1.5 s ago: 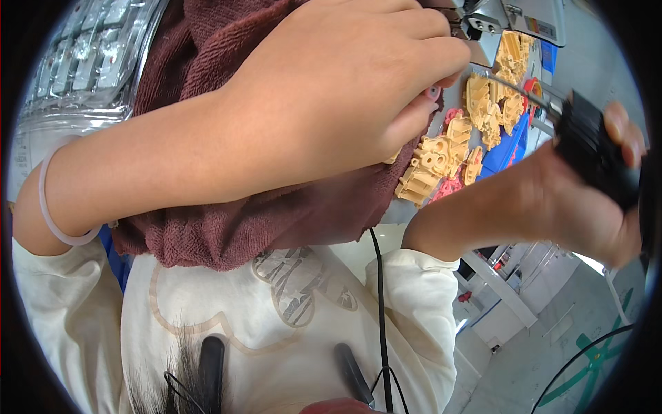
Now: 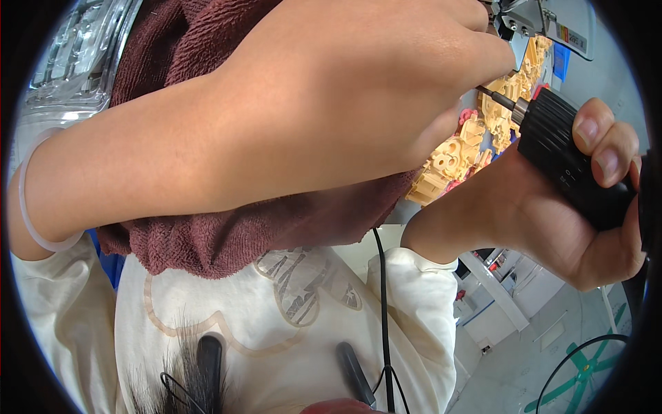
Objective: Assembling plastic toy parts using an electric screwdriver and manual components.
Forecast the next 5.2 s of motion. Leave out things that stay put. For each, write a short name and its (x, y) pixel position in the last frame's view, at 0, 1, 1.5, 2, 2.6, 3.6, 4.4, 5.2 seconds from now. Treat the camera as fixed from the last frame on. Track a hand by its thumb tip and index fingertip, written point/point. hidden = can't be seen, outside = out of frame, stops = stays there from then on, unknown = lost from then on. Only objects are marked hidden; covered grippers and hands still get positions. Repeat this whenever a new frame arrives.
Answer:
black electric screwdriver: (590, 171) (586, 164) (597, 160) (594, 216) (597, 194) (591, 180) (614, 133) (605, 183)
yellow plastic housing with pink piece: hidden (416, 169) (417, 159) (423, 169) (430, 180) (430, 174) (422, 166) (425, 173)
left hand: (403, 93)/(430, 54) (437, 107)/(460, 60) (468, 113)/(469, 76) (477, 129)/(484, 113) (467, 124)/(484, 107) (475, 126)/(498, 105) (466, 115)/(489, 79) (465, 120)/(481, 95)
right hand: (625, 250)/(633, 205) (620, 159)/(606, 131) (636, 156)/(626, 116) (632, 245)/(642, 224) (642, 224)/(636, 210) (628, 188)/(622, 178) unknown

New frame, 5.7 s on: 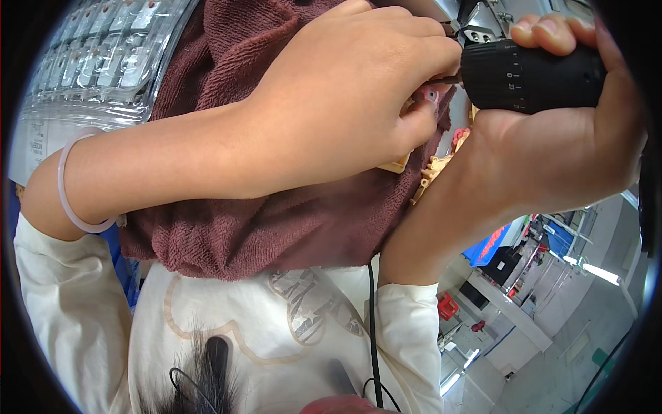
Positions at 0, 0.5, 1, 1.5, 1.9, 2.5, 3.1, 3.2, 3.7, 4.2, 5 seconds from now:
black electric screwdriver: (564, 78) (566, 72) (563, 61) (566, 70) (575, 82) (572, 92) (568, 111) (580, 142) (567, 169) (556, 173) (532, 238)
yellow plastic housing with pink piece: (396, 159) (396, 158) (396, 157) (394, 157) (402, 156) (395, 140) (389, 115) (390, 108) (385, 109) (61, 256) hidden
left hand: (415, 104)/(430, 80) (426, 106)/(440, 74) (427, 106)/(432, 77) (429, 104)/(434, 75) (439, 104)/(440, 76) (428, 106)/(433, 76) (421, 109)/(428, 73) (410, 134)/(439, 68) (328, 143)/(456, 59) unknown
right hand: (609, 83)/(588, 62) (602, 59)/(584, 37) (600, 53)/(592, 38) (598, 52)/(596, 41) unknown

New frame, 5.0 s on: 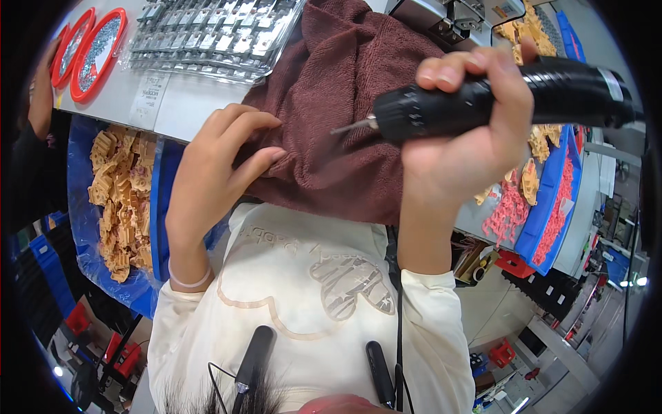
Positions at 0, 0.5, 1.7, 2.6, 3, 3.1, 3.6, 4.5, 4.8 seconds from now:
black electric screwdriver: (502, 98) (452, 69) (459, 94) (471, 102) (512, 122) (525, 124) (525, 120) (489, 103) (489, 103)
yellow plastic housing half: hidden (493, 142) (493, 142) hidden hidden hidden hidden (508, 149) (506, 146)
small silver motor: hidden hidden hidden hidden hidden hidden hidden (135, 24) (102, 35)
left hand: (274, 149)/(265, 125) (278, 158)/(261, 133) (308, 133)/(311, 111) (307, 131)/(310, 108) (291, 139)/(296, 110) (263, 125)/(275, 96) (131, 15)/outside (138, 28)/(131, 19) (106, 36)/(105, 25)
right hand: (508, 65)/(524, 39) (422, 36)/(469, 11) (426, 46)/(470, 37) (491, 71)/(520, 46) (538, 106)/(544, 84) (551, 110)/(554, 90) (511, 116)/(545, 110) (510, 176)/(523, 148) (506, 170)/(513, 147)

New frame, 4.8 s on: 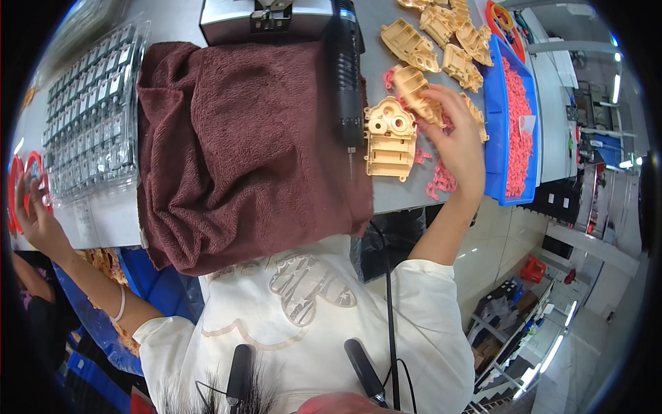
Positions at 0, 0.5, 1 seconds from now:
yellow plastic housing half: (417, 95) (304, 141) hidden
small silver motor: (31, 186) (67, 193) (120, 148)
left hand: (34, 186)/(29, 177) (65, 199)/(58, 175) (121, 155)/(111, 116)
right hand: (429, 121)/(426, 93) (353, 74)/(325, 60) (296, 268)/(258, 270)

